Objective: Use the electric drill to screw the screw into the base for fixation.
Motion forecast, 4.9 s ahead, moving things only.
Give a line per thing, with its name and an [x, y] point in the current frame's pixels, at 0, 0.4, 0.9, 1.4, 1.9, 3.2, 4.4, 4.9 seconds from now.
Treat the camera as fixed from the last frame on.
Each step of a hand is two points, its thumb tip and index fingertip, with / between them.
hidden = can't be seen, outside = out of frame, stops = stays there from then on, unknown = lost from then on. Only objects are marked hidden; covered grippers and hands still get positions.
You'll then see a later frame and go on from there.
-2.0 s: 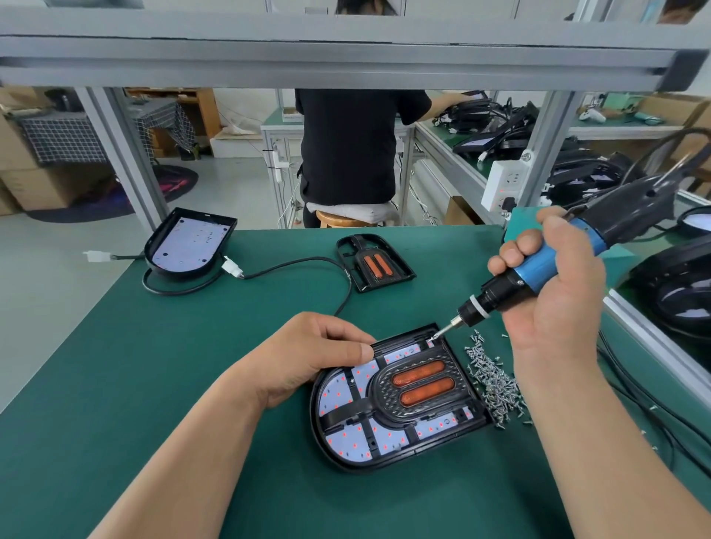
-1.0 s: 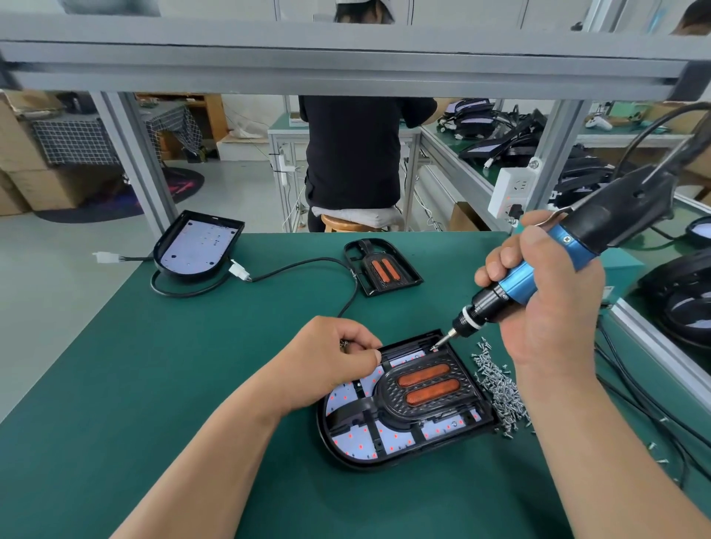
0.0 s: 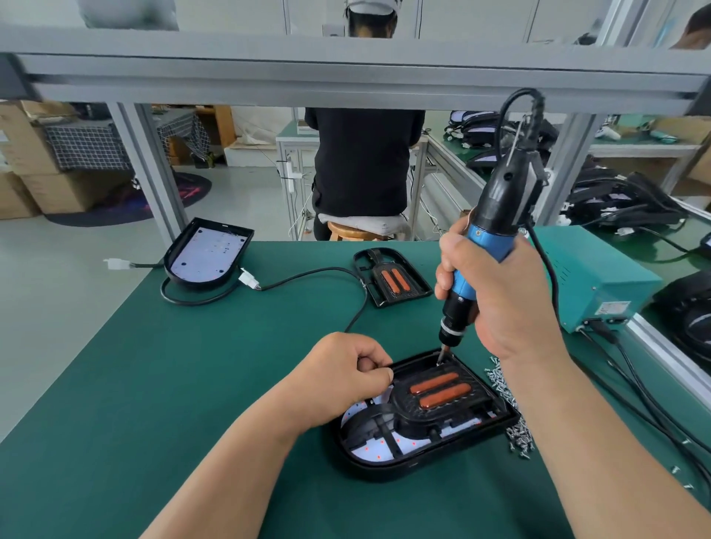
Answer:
blue and black electric screwdriver: [490, 236] [492, 241] [545, 278] [532, 289] [521, 289] [502, 286] [499, 293] [480, 308]
black lamp assembly with orange strips and cable: [420, 413] [420, 414] [422, 426] [422, 426] [422, 426] [422, 426] [414, 428] [413, 433]
small silver screw: hidden hidden hidden hidden hidden [377, 346] [399, 444] [396, 464]
left hand: [385, 374]/[386, 378] [385, 373]/[386, 378] [376, 351]/[392, 361] [372, 338]/[381, 347] [368, 343]/[376, 343] [372, 352]/[380, 346] [376, 386]/[376, 383] [377, 387]/[379, 386]
right hand: [443, 241]/[453, 244] [450, 254]/[450, 239] [528, 250]/[526, 242] [524, 251]/[517, 252] [521, 251]/[513, 256] [503, 252]/[492, 260] [466, 290]/[453, 274] [438, 317]/[424, 294]

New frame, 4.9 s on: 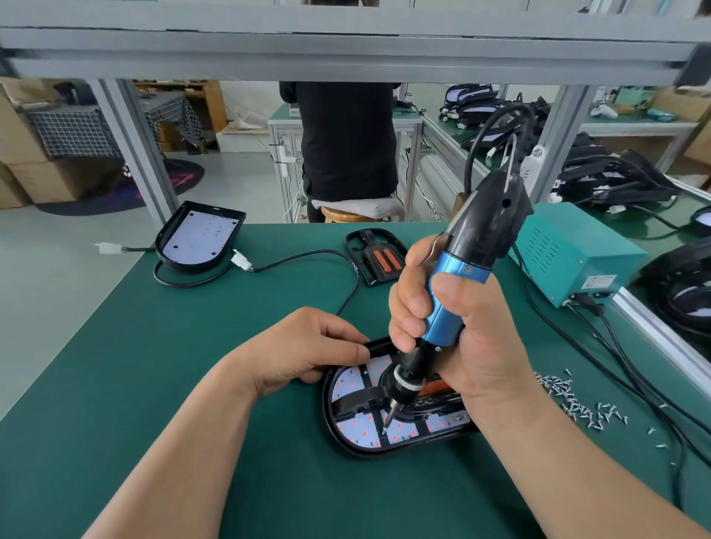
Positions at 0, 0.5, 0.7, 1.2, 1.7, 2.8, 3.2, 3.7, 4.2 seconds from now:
blue and black electric screwdriver: [461, 276] [455, 290] [451, 295] [451, 295] [483, 279] [505, 276] [502, 269] [493, 268] [491, 270]
left hand: [366, 359]/[369, 359] [368, 360]/[369, 358] [366, 362]/[370, 358] [370, 362]/[371, 357] [342, 333]/[364, 331] [350, 320]/[368, 317] [354, 331]/[373, 321] [360, 339]/[367, 328] [362, 342]/[369, 331]
right hand: [421, 285]/[407, 264] [410, 302]/[393, 285] [401, 317]/[394, 302] [404, 315]/[390, 292] [466, 243]/[455, 242] [502, 238]/[496, 241] [521, 226]/[499, 237] [512, 227]/[492, 238] [512, 230]/[491, 239]

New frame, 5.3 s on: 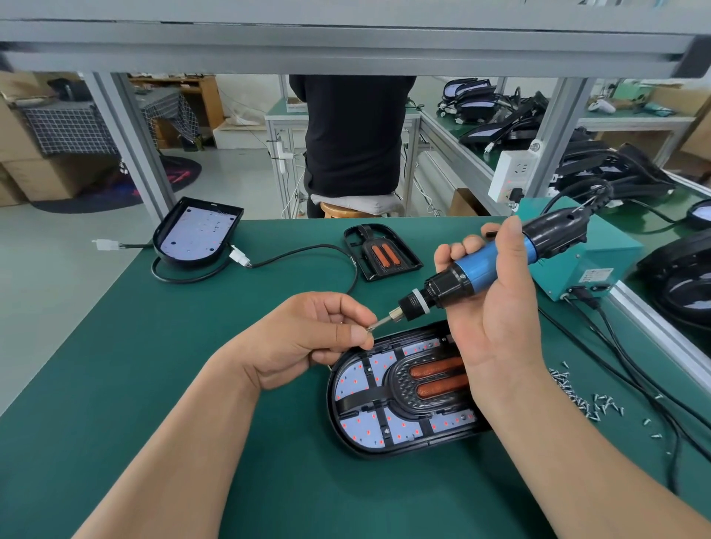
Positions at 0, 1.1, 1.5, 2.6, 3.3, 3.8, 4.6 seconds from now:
blue and black electric screwdriver: [485, 264] [488, 269] [512, 262] [591, 271] [572, 273] [578, 273] [589, 272]
black lamp assembly with orange strips and cable: [410, 389] [410, 389] [410, 389] [392, 367] stops
small silver screw: [369, 330] [367, 330] [385, 322] [460, 372] [457, 384] [460, 388] hidden
left hand: [363, 341]/[370, 328] [359, 318]/[374, 323] [372, 329]/[376, 336] [352, 332]/[359, 329] stops
right hand: [503, 221]/[483, 235] [514, 226]/[485, 240] [540, 217]/[512, 233] [587, 227]/[572, 232] [549, 238]/[538, 238] [536, 261]/[531, 242] [577, 234]/[545, 228]

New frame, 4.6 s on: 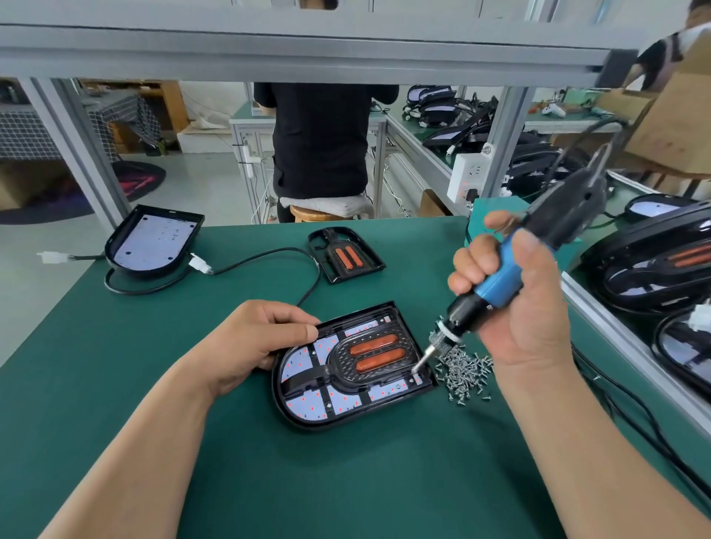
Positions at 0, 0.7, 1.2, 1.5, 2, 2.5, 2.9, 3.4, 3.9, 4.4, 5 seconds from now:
blue and black electric screwdriver: [511, 267] [587, 257] [543, 269] [522, 296] [520, 300] [523, 296] [536, 309] stops
black lamp assembly with orange strips and cable: [353, 367] [350, 368] [348, 369] [347, 369] [349, 369] [349, 369] [349, 369] [343, 374] [345, 394] [335, 391] [336, 394]
left hand: [316, 335]/[320, 332] [315, 318]/[320, 334] [321, 330]/[321, 339] [318, 324]/[318, 338] [296, 304]/[297, 315] [274, 299]/[259, 322] [289, 323]/[285, 327] [291, 328]/[302, 326] [342, 341]/[331, 337] [331, 339]/[323, 343] [335, 339]/[326, 340]
right hand: [506, 233]/[483, 227] [591, 212]/[575, 233] [523, 281]/[536, 280] [506, 311]/[523, 298] [509, 315]/[520, 300] [504, 288]/[516, 275] [436, 294]/[436, 288] [387, 323]/[382, 303] [393, 287]/[412, 255] [386, 317]/[364, 324] [361, 331]/[353, 332]

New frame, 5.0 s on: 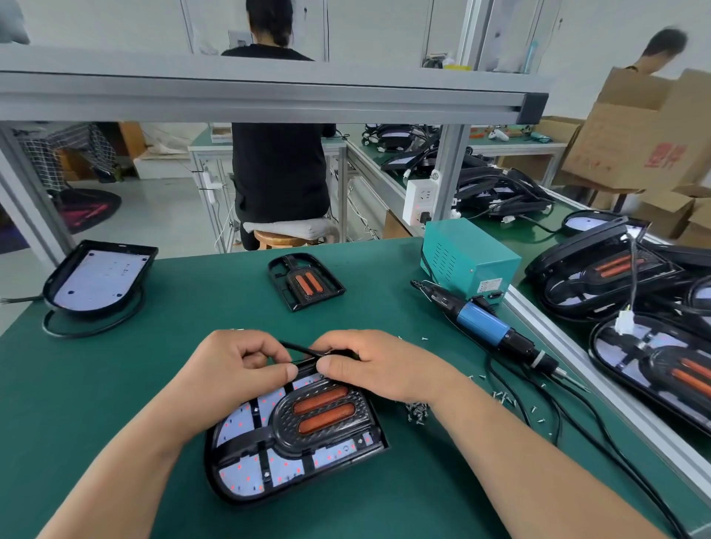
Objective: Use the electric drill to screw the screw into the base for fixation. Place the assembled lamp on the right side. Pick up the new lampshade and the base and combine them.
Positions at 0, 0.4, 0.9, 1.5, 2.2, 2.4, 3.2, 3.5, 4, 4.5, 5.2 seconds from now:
black lamp assembly with orange strips and cable: [297, 426] [308, 415] [415, 282] [674, 235] outside outside outside hidden hidden hidden hidden
black lamp base with white LED board and cable: [100, 279] [100, 279] [100, 279] [100, 279] [100, 279] [100, 279] [100, 279] [100, 279] [100, 279] [50, 273] [135, 333]
left hand: [292, 370]/[283, 371] [244, 314]/[259, 347] [238, 320]/[248, 347] [235, 319]/[243, 346] [235, 321]/[246, 346] [238, 323]/[247, 345] [215, 320]/[226, 313] [178, 333]/[175, 310] [145, 328]/[144, 317] [138, 324]/[143, 324] [147, 317]/[148, 317]
right hand: [318, 359]/[311, 361] [336, 348]/[327, 357] [473, 253]/[457, 262] outside outside outside [329, 296]/[323, 300] [224, 302]/[216, 307] [147, 311]/[124, 305] [162, 324]/[166, 328] [240, 443]/[244, 432]

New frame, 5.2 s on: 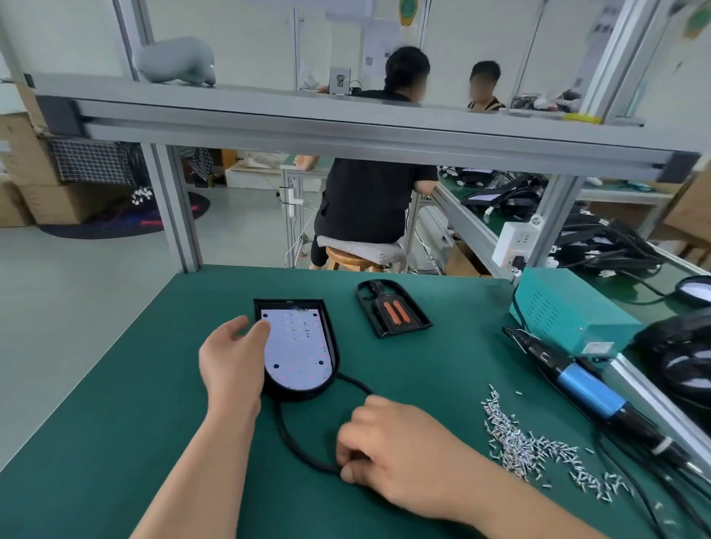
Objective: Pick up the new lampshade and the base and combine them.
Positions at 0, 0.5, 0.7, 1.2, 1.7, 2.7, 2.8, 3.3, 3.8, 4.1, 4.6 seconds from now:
black lamp base with white LED board and cable: [295, 348] [334, 406] [345, 430] [375, 449] [380, 455] [394, 473] [394, 473] [394, 473] [388, 473] [388, 469] [383, 473]
black lampshade with orange strips: [392, 308] [392, 308] [392, 308] [382, 305] [384, 316] [400, 462] [401, 464] [397, 465] [393, 464] stops
left hand: [262, 323]/[259, 323] [318, 360]/[328, 351] [345, 372]/[348, 367] [368, 364]/[348, 391] [357, 390]/[357, 391] [361, 384]/[360, 403] [350, 370]/[353, 386] [366, 370]/[377, 380] [392, 409]/[398, 404] [394, 403]/[394, 405] [341, 376]/[362, 343]
right hand: [338, 466]/[339, 455] [390, 400]/[395, 409] [421, 335]/[421, 344] [386, 314]/[404, 314] [397, 334]/[404, 328] [455, 477]/[417, 438] [456, 479]/[420, 444] [452, 483]/[418, 446] [443, 485]/[410, 449] [443, 474]/[412, 428] [523, 353]/[534, 352]

